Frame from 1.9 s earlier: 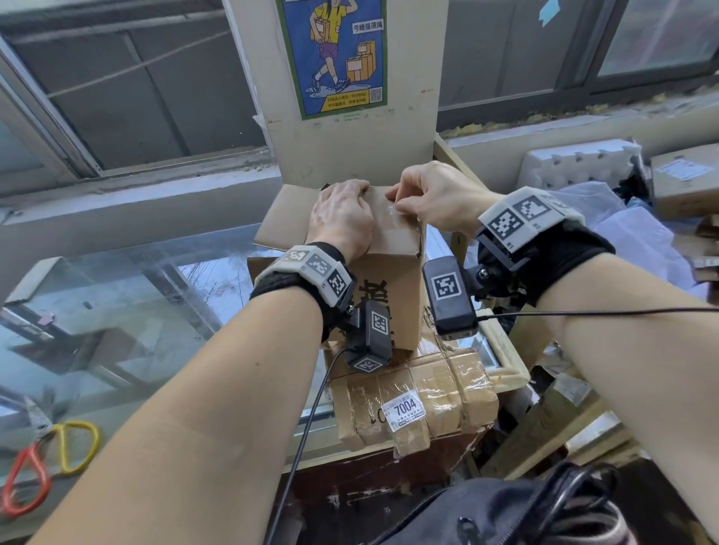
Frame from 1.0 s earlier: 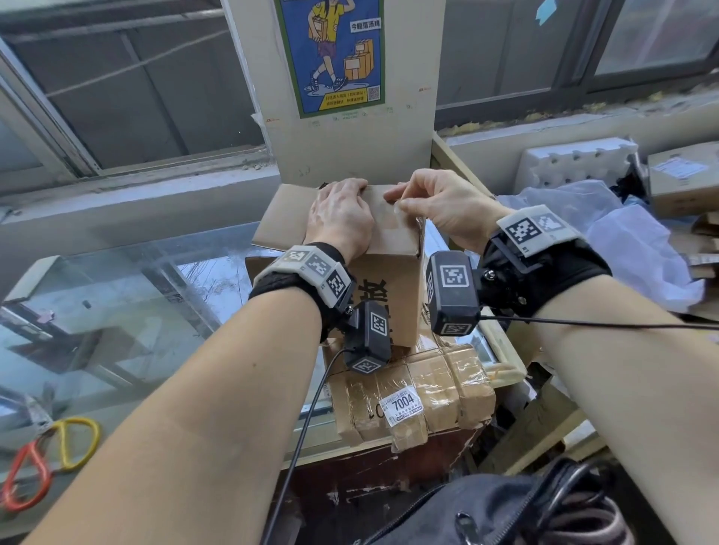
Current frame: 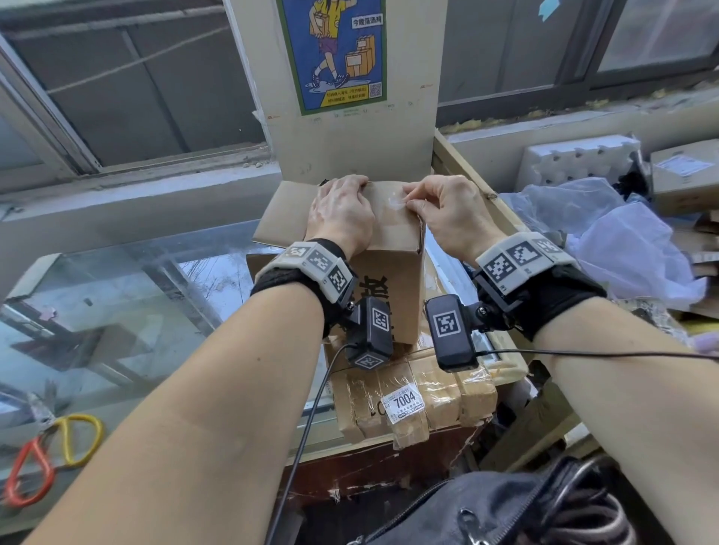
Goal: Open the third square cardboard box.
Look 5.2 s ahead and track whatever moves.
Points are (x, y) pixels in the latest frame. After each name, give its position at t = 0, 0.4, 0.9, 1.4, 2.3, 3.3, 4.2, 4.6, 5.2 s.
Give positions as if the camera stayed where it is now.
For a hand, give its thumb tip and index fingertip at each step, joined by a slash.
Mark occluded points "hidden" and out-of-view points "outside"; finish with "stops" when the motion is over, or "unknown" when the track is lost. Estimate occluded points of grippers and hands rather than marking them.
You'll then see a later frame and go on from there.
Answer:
right hand: (413, 199)/(405, 203) (412, 201)/(406, 210) (413, 210)/(415, 208) (417, 214)/(420, 207) (406, 204)/(401, 199) (428, 192)/(426, 214) (448, 198)/(438, 210) (444, 179)/(439, 174) (425, 213)/(416, 220)

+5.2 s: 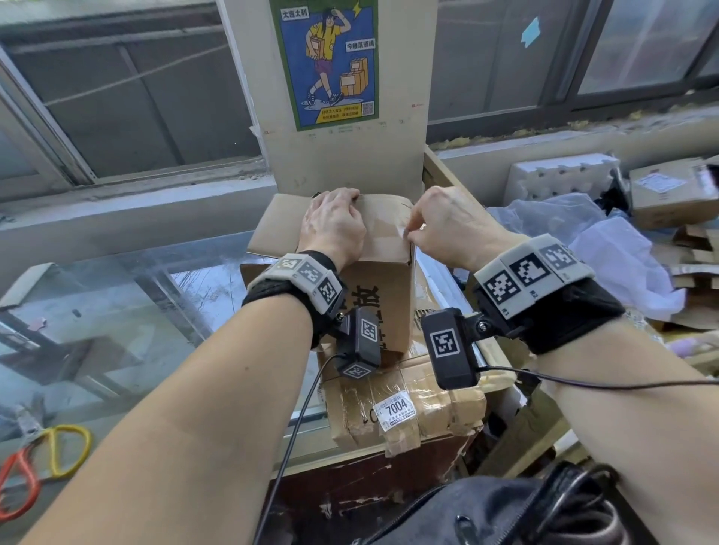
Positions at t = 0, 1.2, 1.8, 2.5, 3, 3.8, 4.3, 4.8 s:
square brown cardboard box: (349, 269) (361, 242) (347, 246) (351, 246) (353, 246) (345, 248) (347, 245) (360, 243)
left hand: (349, 203)/(354, 188) (376, 223)/(363, 200) (343, 235)/(326, 201) (342, 246)/(347, 203) (342, 239)/(346, 203) (346, 246)/(350, 226) (365, 242)/(358, 236) (370, 232)/(365, 220)
right hand: (414, 225)/(406, 231) (392, 219)/(400, 225) (349, 233)/(343, 193) (355, 241)/(353, 211) (360, 237)/(363, 220) (352, 245)/(362, 230) unknown

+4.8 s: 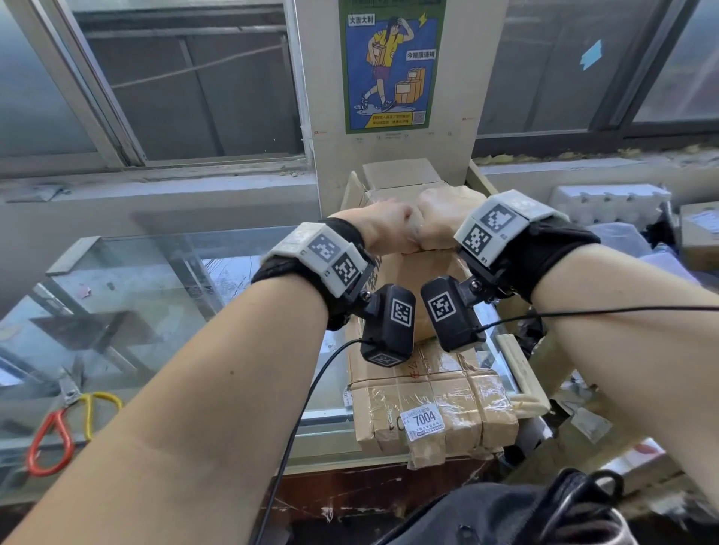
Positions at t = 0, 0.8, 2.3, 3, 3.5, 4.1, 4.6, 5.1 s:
left hand: (421, 241)/(415, 228) (409, 206)/(395, 198) (412, 213)/(400, 204) (404, 227)/(391, 181) (410, 219)/(401, 196) (409, 226)/(399, 200) (396, 219)/(397, 202) (401, 216)/(402, 203)
right hand: (414, 233)/(426, 225) (423, 249)/(432, 249) (430, 215)/(438, 209) (411, 241)/(433, 242) (422, 230)/(444, 241) (402, 233)/(436, 236) (401, 237)/(425, 236) (415, 228)/(429, 231)

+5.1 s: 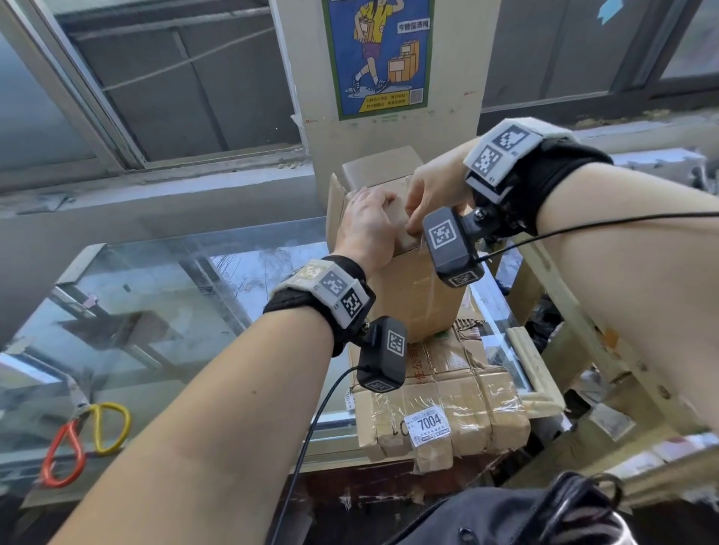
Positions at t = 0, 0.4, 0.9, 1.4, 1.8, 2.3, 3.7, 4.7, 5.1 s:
left hand: (394, 211)/(394, 196) (394, 205)/(399, 191) (391, 203)/(401, 190) (404, 211)/(399, 189) (386, 209)/(395, 191) (380, 212)/(392, 190) (406, 208)/(385, 193) (426, 209)/(429, 204) (425, 208)/(430, 201)
right hand: (408, 223)/(422, 227) (423, 229)/(436, 234) (435, 220)/(446, 230) (404, 223)/(452, 231) (417, 231)/(432, 233) (434, 215)/(447, 226) (450, 258)/(441, 257) (461, 241)/(451, 257) (447, 257)/(447, 264)

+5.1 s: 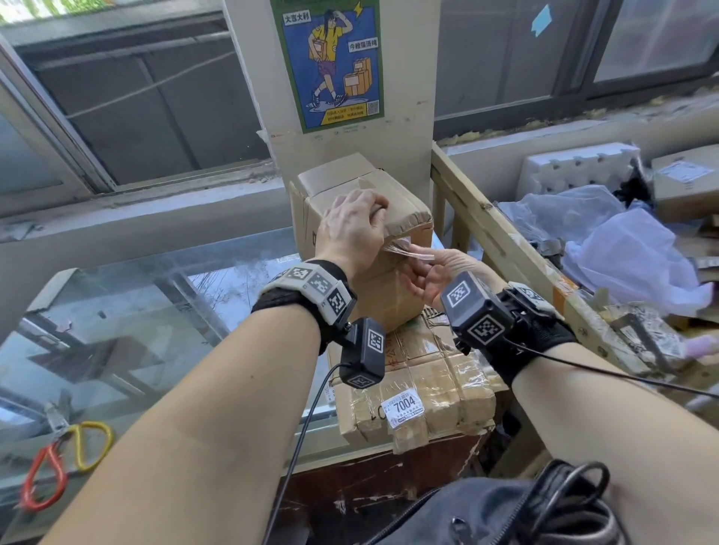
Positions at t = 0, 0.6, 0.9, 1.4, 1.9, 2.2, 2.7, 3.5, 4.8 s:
right hand: (403, 248)/(403, 254) (386, 237)/(389, 262) (395, 245)/(403, 265) (397, 257)/(382, 270) (428, 214)/(378, 268) (402, 243)/(385, 263) (407, 255)/(403, 278) (409, 266)/(395, 288) (405, 285)/(398, 307)

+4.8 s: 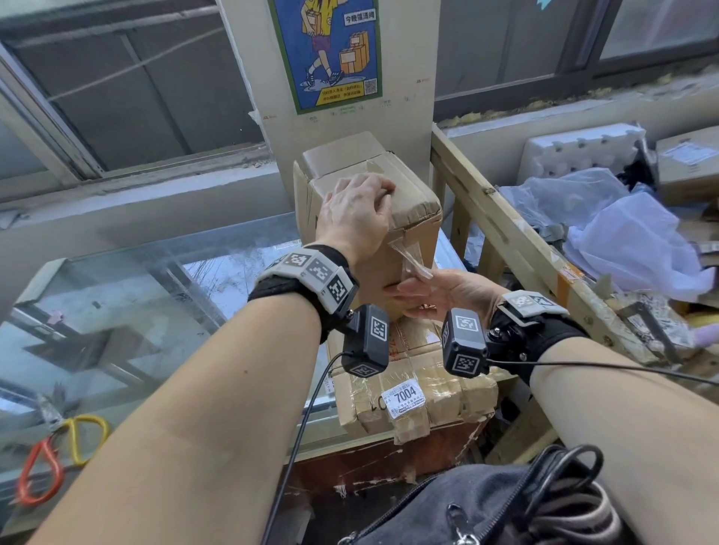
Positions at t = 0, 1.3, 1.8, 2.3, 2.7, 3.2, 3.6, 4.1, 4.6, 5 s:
left hand: (387, 191)/(392, 183) (386, 189)/(391, 181) (379, 185)/(386, 179) (377, 188)/(383, 180) (380, 189)/(385, 181) (383, 189)/(387, 182) (413, 194)/(392, 186) (415, 224)/(391, 180) stops
right hand: (407, 275)/(399, 297) (412, 287)/(403, 312) (441, 266)/(433, 281) (384, 227)/(382, 257) (392, 241)/(393, 266) (397, 248)/(392, 268) (398, 254)/(392, 269) (398, 252)/(399, 278) (396, 258)/(399, 283) (398, 262)/(404, 286)

